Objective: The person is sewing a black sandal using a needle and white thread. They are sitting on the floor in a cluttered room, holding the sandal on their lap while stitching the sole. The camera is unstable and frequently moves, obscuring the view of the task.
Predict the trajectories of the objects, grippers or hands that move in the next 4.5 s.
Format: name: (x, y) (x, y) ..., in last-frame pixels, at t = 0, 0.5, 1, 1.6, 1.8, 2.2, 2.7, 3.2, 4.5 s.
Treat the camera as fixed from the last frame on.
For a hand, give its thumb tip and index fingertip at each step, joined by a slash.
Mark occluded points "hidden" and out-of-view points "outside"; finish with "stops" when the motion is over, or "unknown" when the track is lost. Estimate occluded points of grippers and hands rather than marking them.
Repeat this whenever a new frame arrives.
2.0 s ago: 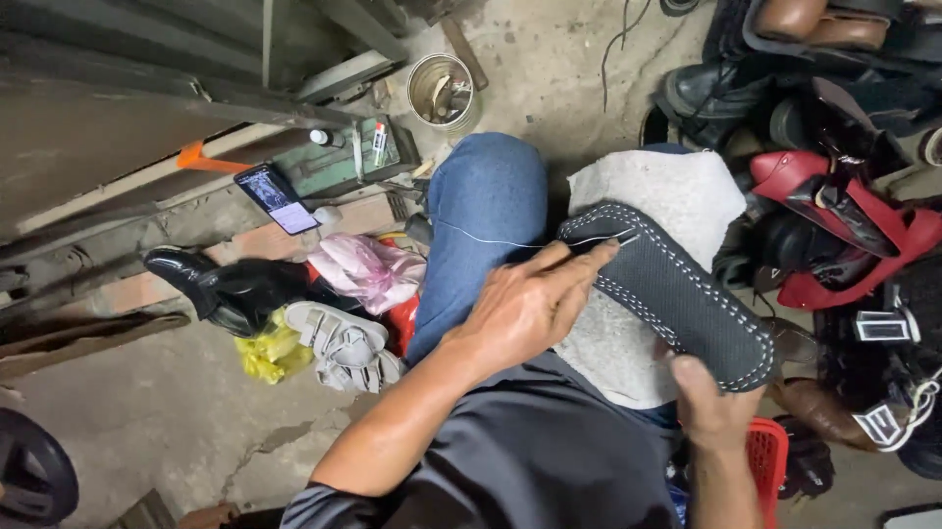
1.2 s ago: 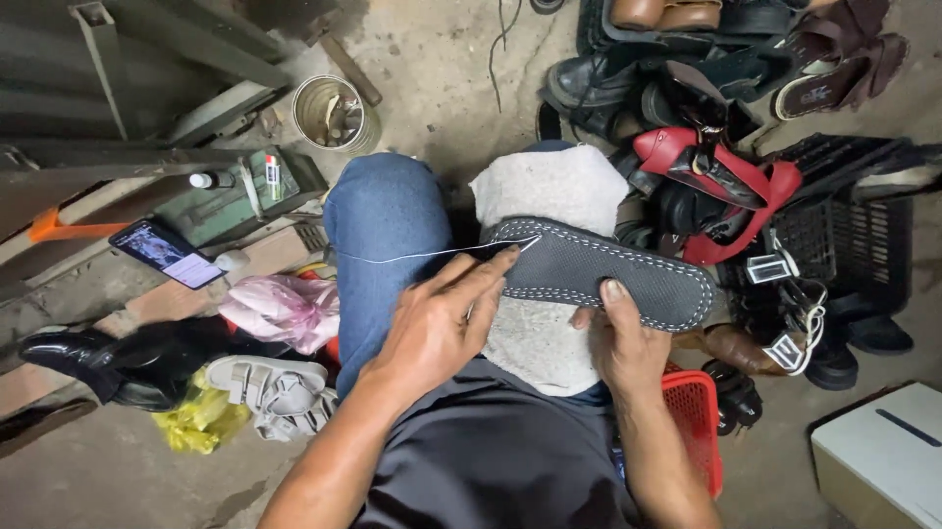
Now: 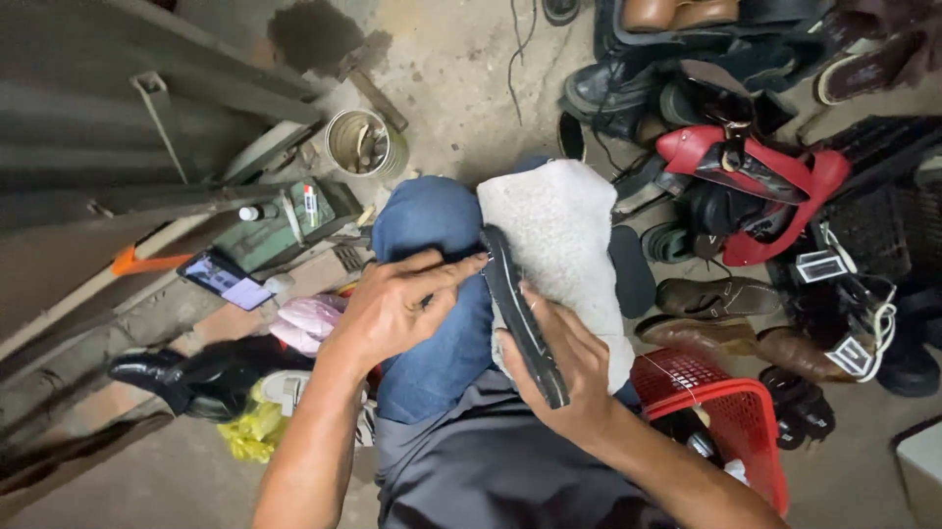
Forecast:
black sandal: (523, 316) (489, 328) (489, 328) (489, 328) (489, 328) (489, 328) (489, 328) (506, 327) (528, 311)
sewing needle (awl): (481, 262) (473, 268) (475, 276) (470, 254) (458, 271) (367, 310) (443, 306) (447, 314) (416, 317)
white thread: (492, 298) (529, 321) (507, 290) (504, 260) (504, 266) (424, 284) (444, 283) (465, 283) (471, 271)
left hand: (450, 291)/(477, 264) (455, 288)/(480, 274) (468, 275)/(472, 289) (469, 258)/(469, 267) (466, 282)/(456, 280) (399, 317)/(369, 308) (455, 305)/(462, 299) (446, 337)/(452, 332) (425, 330)/(430, 325)
right hand: (506, 337)/(528, 288) (568, 334)/(568, 305) (533, 307)/(527, 306) (524, 278)/(510, 240) (536, 280)/(522, 235) (522, 306)/(512, 285) (519, 389)/(498, 363) (498, 377)/(518, 309) (517, 383)/(548, 315)

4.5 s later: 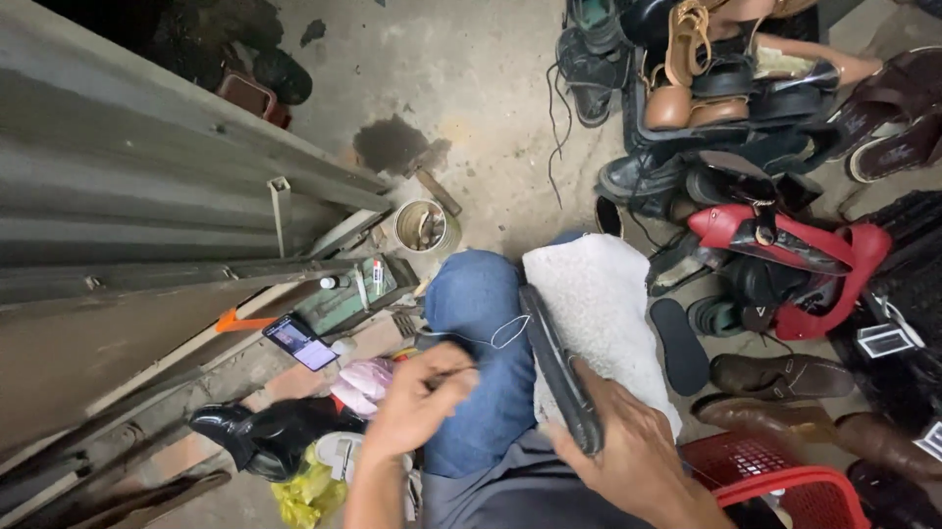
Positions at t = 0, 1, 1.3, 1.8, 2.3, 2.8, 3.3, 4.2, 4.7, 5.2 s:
black sandal: (559, 369) (540, 350) (558, 346) (590, 340) (644, 328) (683, 320) (689, 315) (649, 317) (639, 349) (646, 357)
sewing needle (awl): (459, 372) (510, 315) (521, 317) (534, 326) hidden hidden hidden hidden hidden (626, 327)
white thread: (508, 332) (525, 329) (542, 330) (498, 311) (530, 308) stops
left hand: (467, 384)/(471, 380) (498, 341)/(511, 309) (514, 339)/(522, 311) (524, 333)/(532, 307) (301, 346)/(284, 342) (323, 328)/(271, 348) (328, 323)/(272, 349) (366, 344)/(361, 336) (485, 307)/(486, 281) (601, 364)/(612, 333)
right hand: (550, 436)/(578, 372) (603, 394)/(574, 361) (547, 432)/(580, 320) (605, 386)/(618, 359) (695, 374)/(687, 347) (740, 361)/(731, 343) (747, 355)/(739, 340) (711, 349)/(703, 334) (719, 385)/(703, 364) (728, 383)/(708, 366)

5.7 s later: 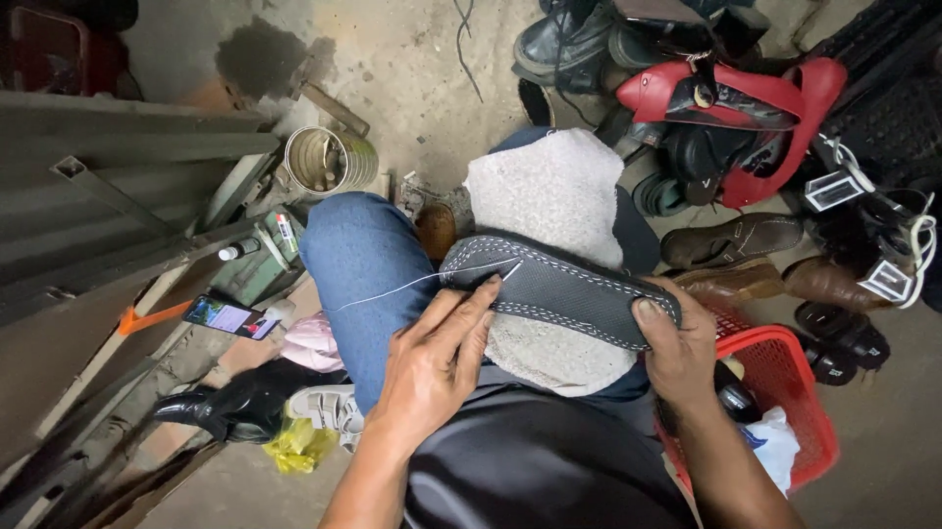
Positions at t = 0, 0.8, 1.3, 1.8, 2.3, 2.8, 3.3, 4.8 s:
black sandal: (561, 291) (529, 311) (451, 340) (447, 335) (447, 335) (447, 335) (447, 335) (503, 292)
sewing needle (awl): (508, 273) (468, 273) (419, 286) (417, 286) (419, 293) (359, 309) (370, 310) (418, 268)
white thread: (427, 278) (427, 278) (471, 322) (506, 251) (468, 301) (400, 292) (413, 285) (430, 246)
left hand: (487, 319)/(496, 282) (438, 323)/(454, 284) (395, 319)/(412, 288) (412, 305)/(415, 285) (423, 293)/(429, 294) (401, 324)/(357, 329) (382, 322)/(384, 340) (419, 276)/(418, 257)
right hand: (643, 309)/(624, 291) (536, 367)/(543, 288) (453, 389)/(449, 313) (546, 263)/(553, 239) (485, 313)/(466, 311) (491, 295)/(467, 259) (514, 404)/(520, 389) (550, 341)/(555, 330)

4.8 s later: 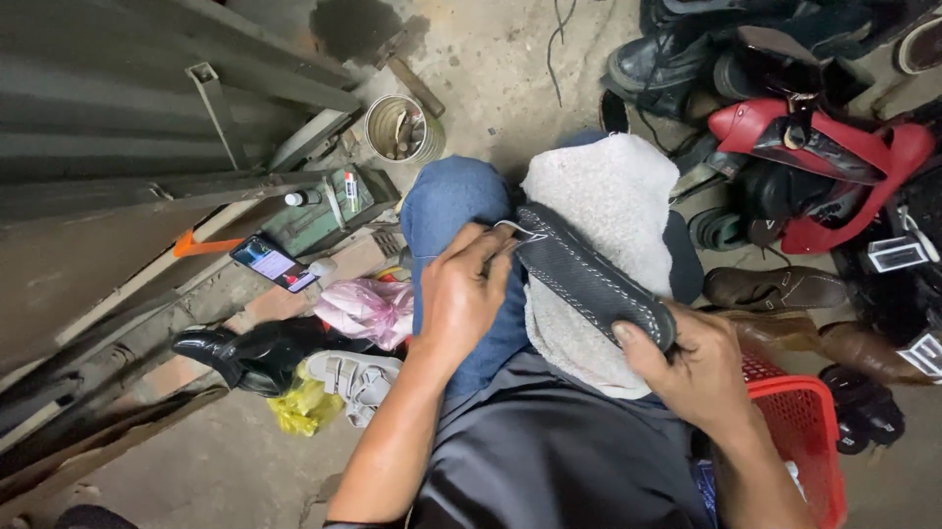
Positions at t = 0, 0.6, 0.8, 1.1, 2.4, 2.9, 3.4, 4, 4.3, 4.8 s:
black sandal: (592, 279) (589, 276) (519, 302) (519, 302) (600, 283) (608, 282) (608, 285) (554, 301) (539, 303) (539, 303)
sewing needle (awl): (508, 242) (477, 280) (351, 292) hidden (551, 258) (567, 252) (570, 254) (529, 255) (504, 264) (520, 260)
white thread: (512, 228) (508, 253) (434, 270) (485, 255) (445, 278) (445, 278) (445, 278) (701, 342) (503, 304) (561, 287)
left hand: (508, 250)/(510, 232) (463, 305)/(469, 302) (357, 302)/(361, 301) (394, 286)/(385, 261) (544, 282)/(553, 253) (541, 299)/(562, 266) (541, 297)/(567, 267) (499, 286)/(527, 257) (498, 280)/(506, 256) (510, 277)/(512, 262)
right hand: (623, 338)/(628, 329) (612, 329)/(623, 334) (674, 352)/(661, 320) (689, 248)/(714, 212) (651, 312)/(643, 314) (684, 300)/(653, 295) (686, 303)/(652, 298) (560, 356)/(575, 290) (595, 347)/(618, 318) (594, 322)/(581, 314)

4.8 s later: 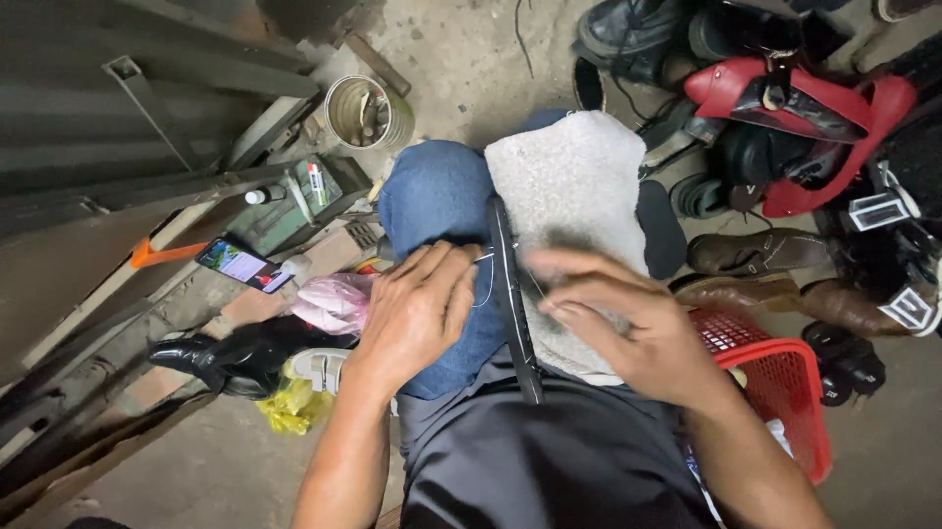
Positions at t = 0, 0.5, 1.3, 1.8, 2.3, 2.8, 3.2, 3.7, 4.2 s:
black sandal: (514, 298) (514, 298) (514, 298) (525, 284) (536, 289) (498, 300) (498, 300) (538, 285) (569, 262)
sewing needle (awl): (483, 256) (473, 260) (422, 272) (476, 299) (482, 252) (313, 292) (465, 270) (493, 283) (521, 254)
white thread: (530, 279) (517, 268) (461, 272) (481, 273) (496, 241) (424, 266) (472, 262) (416, 272) (404, 269)
left hand: (473, 274)/(474, 258) (483, 278)/(464, 264) (432, 288)/(431, 299) (489, 325)/(487, 326) (488, 263)/(489, 254) (330, 305)/(319, 289) (462, 287)/(465, 268) (501, 283)/(512, 269) (519, 276)/(522, 243)
right hand: (561, 316)/(548, 308) (537, 285)/(515, 248) (526, 441)/(520, 346) (536, 345)/(541, 269) (536, 353)/(544, 295) (656, 244)/(692, 201) (539, 300)/(530, 300) (556, 403)/(564, 284) (582, 315)/(592, 282)

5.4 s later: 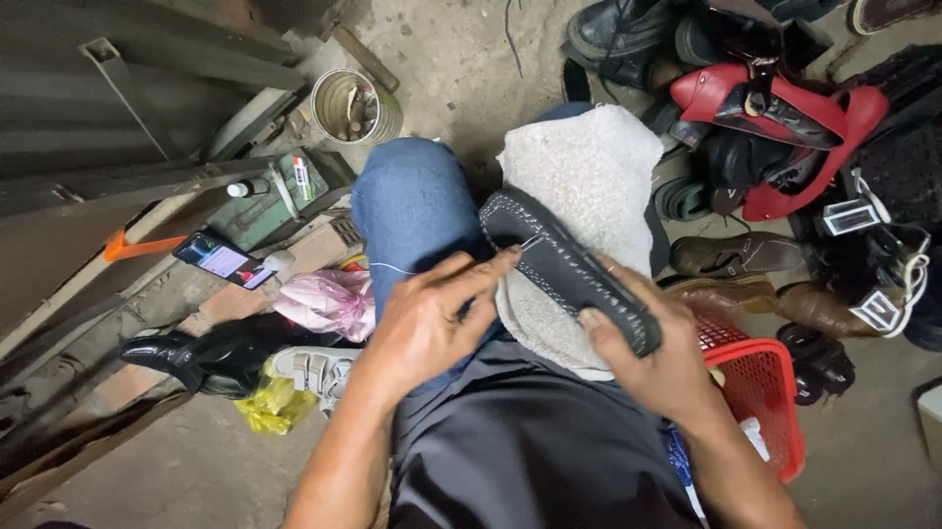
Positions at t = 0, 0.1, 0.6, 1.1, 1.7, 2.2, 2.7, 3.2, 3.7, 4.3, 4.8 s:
black sandal: (568, 269) (559, 278) (490, 303) (490, 303) (490, 303) (490, 303) (490, 303) (490, 303) (490, 303) (490, 303) (525, 278)
sewing needle (awl): (527, 242) (519, 245) (474, 258) (468, 254) (461, 266) (465, 264) (459, 264) (461, 263) (403, 275) (410, 258) (474, 280)
white thread: (391, 267) (391, 267) (474, 294) (509, 254) (505, 250) (503, 247) (502, 251) (500, 255) (443, 263) (456, 243) (482, 254)
left hand: (488, 290)/(519, 260) (476, 286)/(509, 264) (455, 279)/(462, 256) (459, 269)/(461, 259) (452, 279)/(452, 272) (459, 280)/(459, 274) (454, 278)/(453, 273) (456, 271)/(454, 267) (437, 289)/(391, 294) (421, 274)/(421, 284) (482, 290)/(493, 283)
right hand: (585, 316)/(596, 268) (563, 321)/(576, 270) (584, 304)/(592, 283) (538, 300)/(530, 294) (529, 282)/(524, 234) (539, 296)/(528, 263) (536, 305)/(515, 306) (524, 282)/(503, 233) (542, 279)/(534, 234) (520, 397)/(508, 322) (537, 331)/(539, 260)

